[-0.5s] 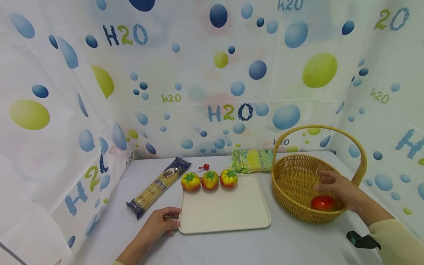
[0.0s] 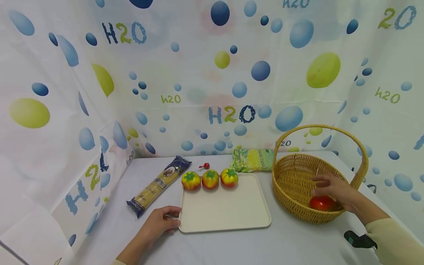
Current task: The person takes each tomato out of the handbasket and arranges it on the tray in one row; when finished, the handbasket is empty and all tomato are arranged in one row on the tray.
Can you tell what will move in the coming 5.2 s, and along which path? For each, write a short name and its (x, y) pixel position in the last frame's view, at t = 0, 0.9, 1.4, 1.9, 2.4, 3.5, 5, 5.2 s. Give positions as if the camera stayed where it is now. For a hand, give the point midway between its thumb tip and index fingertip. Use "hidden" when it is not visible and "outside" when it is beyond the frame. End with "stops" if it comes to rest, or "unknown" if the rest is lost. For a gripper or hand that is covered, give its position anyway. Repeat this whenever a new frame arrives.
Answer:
red and yellow tomato: (323, 203) (313, 201) (311, 196) (309, 186) (308, 181) (299, 175) (268, 158) (262, 156)
right hand: (307, 184) (304, 190) (304, 186) (303, 176) (304, 169) (298, 163) (263, 157) (257, 154)

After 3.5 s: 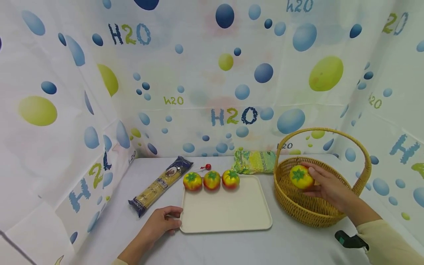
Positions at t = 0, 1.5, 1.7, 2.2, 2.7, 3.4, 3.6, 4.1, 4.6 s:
red and yellow tomato: (301, 177) (270, 160) (264, 158) (255, 163) (251, 172) (248, 177) (248, 178) (249, 178) hidden
right hand: (300, 166) (265, 158) (259, 156) (251, 161) (247, 171) (245, 177) stops

